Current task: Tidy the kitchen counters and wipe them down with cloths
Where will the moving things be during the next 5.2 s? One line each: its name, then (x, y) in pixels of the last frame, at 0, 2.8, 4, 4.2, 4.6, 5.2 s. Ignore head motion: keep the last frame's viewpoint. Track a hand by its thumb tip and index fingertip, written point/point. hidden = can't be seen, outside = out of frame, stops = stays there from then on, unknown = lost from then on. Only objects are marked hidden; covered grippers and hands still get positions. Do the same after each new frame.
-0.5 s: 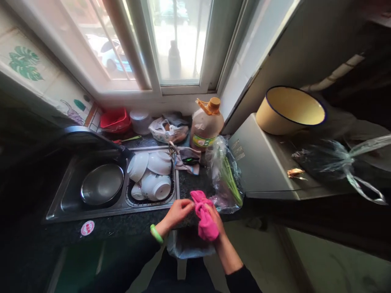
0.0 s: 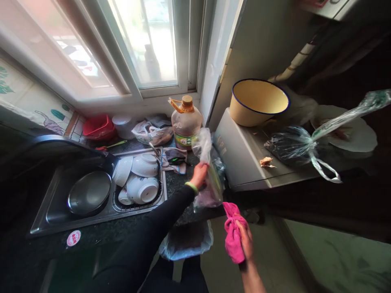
pink cloth: (234, 233) (217, 175) (217, 175) (214, 172) (193, 208) (193, 221)
clear plastic bag of green vegetables: (209, 173) outside (118, 245) (115, 253) (131, 231) (123, 237)
small purple rag: hidden (183, 219) (174, 158) stops
left hand: (209, 164)/(209, 166) outside (132, 240)/(134, 241) (132, 242)/(132, 247) (145, 229)/(145, 230) (135, 237)/(137, 237)
right hand: (236, 220)/(233, 217) (130, 217)/(124, 214) (177, 164)/(179, 154) (201, 172)/(204, 161) (190, 212)/(179, 204) (194, 231)/(185, 221)

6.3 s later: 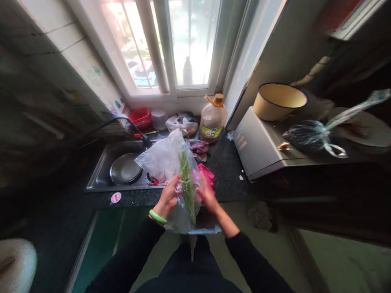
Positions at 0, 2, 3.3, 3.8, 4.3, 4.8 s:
pink cloth: (206, 175) (205, 183) (205, 183) (198, 151) (229, 162) (228, 159)
clear plastic bag of green vegetables: (177, 177) (355, 117) hidden hidden hidden hidden
small purple rag: (199, 147) (199, 147) (175, 180) (167, 187) (202, 177) (201, 179)
light grey cloth with blue trim: (199, 153) (199, 153) (181, 187) (179, 196) (202, 179) (196, 190)
left hand: (181, 176)/(180, 177) (205, 184)/(205, 175) (184, 178)/(179, 175) (176, 183)/(172, 182) (199, 184)/(203, 171) (222, 118)/(202, 106)
right hand: (195, 186)/(197, 174) (314, 166)/(317, 148) (203, 188)/(193, 180) (194, 155)/(189, 149) (227, 167)/(225, 161) (220, 161)/(224, 154)

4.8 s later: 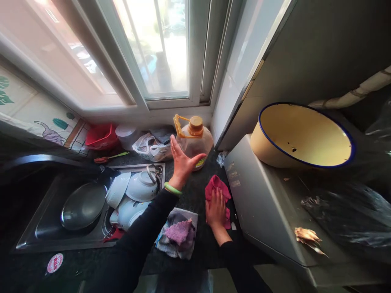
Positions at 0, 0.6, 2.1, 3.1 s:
pink cloth: (218, 199) (218, 198) (203, 177) (203, 177)
large cooking oil jug: (195, 142) (183, 151) (178, 199) (176, 191)
white paper tissue: hidden (201, 129) (187, 132) outside
crumpled plastic wrapper: (221, 159) (221, 159) hidden outside
left hand: (204, 154)/(174, 133) (180, 144)/(171, 134) (174, 206)/(167, 185) outside/(201, 248)
right hand: (207, 199)/(213, 189) (208, 199)/(211, 188) (195, 142)/(196, 138) (203, 275)/(188, 264)

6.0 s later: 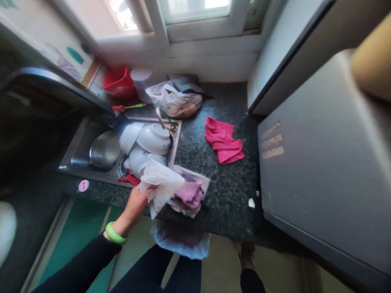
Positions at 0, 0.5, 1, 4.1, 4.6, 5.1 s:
pink cloth: (223, 141) (223, 141) (223, 141) (223, 141) (223, 141) (221, 132)
small purple rag: (189, 194) (189, 194) (189, 194) (189, 194) (184, 190) (184, 202)
white paper tissue: (160, 184) (174, 207) (163, 188) hidden hidden hidden
left hand: (157, 190)/(157, 187) (164, 203)/(166, 201) (158, 187)/(160, 186) (199, 237)/(190, 212) (181, 198)/(190, 184) (177, 214)/(189, 195)

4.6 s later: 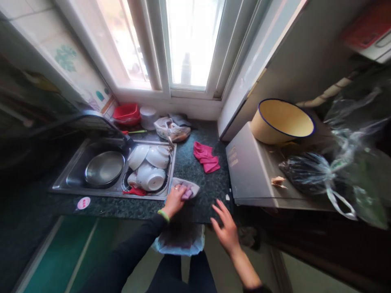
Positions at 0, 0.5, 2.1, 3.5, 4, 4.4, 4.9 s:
pink cloth: (206, 157) (205, 152) (213, 158) (213, 127) (209, 135) (209, 147) (209, 155)
small purple rag: (185, 192) (185, 202) hidden (186, 184) hidden hidden hidden
light grey cloth with blue trim: (186, 189) (184, 198) (158, 184) (190, 194) (190, 194) (190, 194) hidden
dark grey and yellow cloth: (181, 120) (181, 120) (181, 120) (180, 121) (193, 155) (190, 177) (193, 191)
left hand: (182, 200)/(188, 188) (179, 213)/(187, 198) (148, 179)/(148, 182) (171, 116)/(169, 113) (191, 162)/(193, 164) (180, 185)/(187, 181) (188, 192)/(184, 170)

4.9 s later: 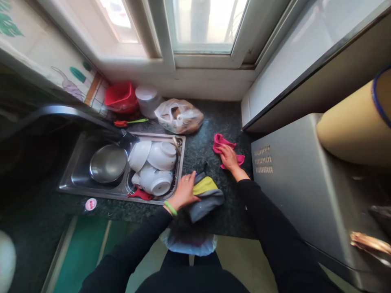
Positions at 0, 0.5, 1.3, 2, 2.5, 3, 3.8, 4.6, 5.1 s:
pink cloth: (226, 151) (206, 189) (218, 226) (212, 218) (208, 212) (200, 178) (230, 115) (191, 128) hidden
small purple rag: hidden hidden (184, 208) (196, 206) hidden hidden hidden hidden hidden
light grey cloth with blue trim: hidden hidden (183, 215) hidden hidden hidden (201, 169) stops
dark grey and yellow cloth: (205, 198) (181, 215) (167, 205) (181, 206) (221, 178) (221, 177) (221, 177) hidden hidden
white plastic bag of potatoes: (179, 116) (179, 116) (179, 116) (179, 116) (179, 116) (179, 115) (182, 110) (189, 79) (230, 94)
left hand: (199, 200)/(194, 172) (178, 216)/(179, 200) (167, 209)/(169, 198) (177, 204)/(181, 196) (217, 181)/(215, 171) (161, 121)/(164, 117) (179, 115)/(176, 121) (181, 19)/(181, 26) (243, 50)/(241, 59)
right hand: (221, 154)/(215, 148) (203, 194)/(194, 190) (220, 230)/(214, 220) unknown

